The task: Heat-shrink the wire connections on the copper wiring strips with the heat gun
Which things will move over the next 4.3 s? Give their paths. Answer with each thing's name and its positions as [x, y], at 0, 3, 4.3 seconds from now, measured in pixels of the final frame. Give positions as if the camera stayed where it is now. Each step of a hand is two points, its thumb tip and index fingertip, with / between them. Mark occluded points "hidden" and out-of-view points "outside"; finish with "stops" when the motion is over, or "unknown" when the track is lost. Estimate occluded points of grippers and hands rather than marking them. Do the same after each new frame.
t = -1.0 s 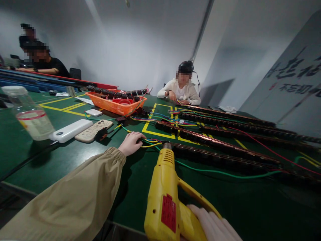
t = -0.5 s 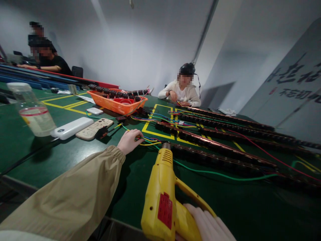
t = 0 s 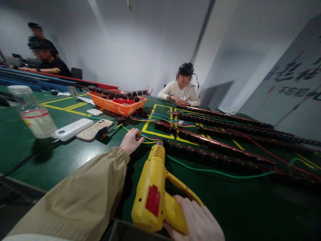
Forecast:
yellow heat gun: [155, 187] [132, 175] [159, 188]
left hand: [143, 137]/[140, 136] [139, 132]/[135, 137] [138, 130]/[138, 134]
right hand: [169, 221]/[175, 197] [138, 209]/[150, 185] [173, 220]/[179, 196]

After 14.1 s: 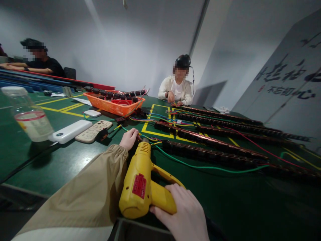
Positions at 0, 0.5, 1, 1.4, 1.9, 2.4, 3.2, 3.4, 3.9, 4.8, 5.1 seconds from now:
yellow heat gun: [141, 179] [149, 183] [151, 185] [152, 184] [146, 187] [146, 188] [146, 186] [149, 183] [153, 181] [144, 178] [137, 176]
right hand: [151, 205]/[166, 195] [162, 214]/[176, 201] [165, 218]/[178, 202] [166, 218]/[178, 202] [163, 215]/[174, 203] [163, 215]/[174, 202] [163, 212]/[175, 197] [164, 211]/[176, 196] [167, 208]/[179, 195] [155, 204]/[169, 196] [148, 204]/[162, 193]

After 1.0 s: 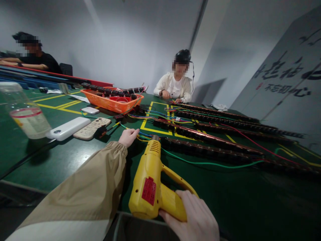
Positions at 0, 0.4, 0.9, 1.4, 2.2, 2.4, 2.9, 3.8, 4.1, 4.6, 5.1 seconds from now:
yellow heat gun: [150, 179] [151, 179] [145, 182] [145, 182] [145, 181] [147, 178] [152, 176] [143, 174] [136, 171] [133, 169] [142, 173]
bunch of colored wire leads: [143, 137] [144, 136] [145, 136] [145, 136] [145, 130] [145, 130] [146, 132] [142, 133] [143, 132] [143, 133] [141, 134]
left hand: [139, 130]/[137, 138] [139, 134]/[138, 140] [140, 132]/[135, 138] [139, 136]/[139, 132] [141, 129]/[139, 124] [143, 129]/[141, 123] [144, 130]/[142, 122] [139, 126]/[141, 128] [137, 128]/[140, 131] stops
right hand: [163, 210]/[176, 195] [164, 210]/[176, 196] [162, 208]/[173, 196] [162, 207]/[172, 196] [161, 205]/[173, 191] [163, 204]/[174, 190] [165, 202]/[177, 189] [154, 197]/[167, 190] [147, 197]/[160, 188] [143, 195]/[156, 184] [154, 198]/[167, 188]

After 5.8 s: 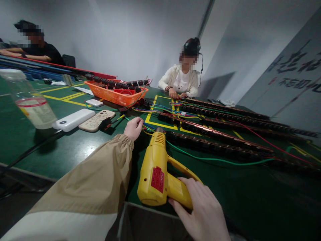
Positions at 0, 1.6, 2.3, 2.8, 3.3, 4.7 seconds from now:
yellow heat gun: [156, 169] [140, 161] [140, 159] [152, 166] [159, 170] [151, 165]
right hand: [173, 195]/[180, 182] [154, 186]/[161, 172] [155, 184]/[161, 169] [170, 191]/[175, 176] [178, 196]/[182, 182] [169, 189]/[173, 179]

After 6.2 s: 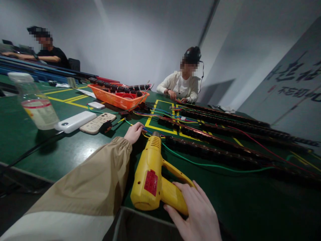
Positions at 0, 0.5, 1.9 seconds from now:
yellow heat gun: [151, 173] [144, 170] [152, 174]
right hand: [167, 200]/[173, 187] [161, 195]/[167, 183] [170, 201]/[174, 184]

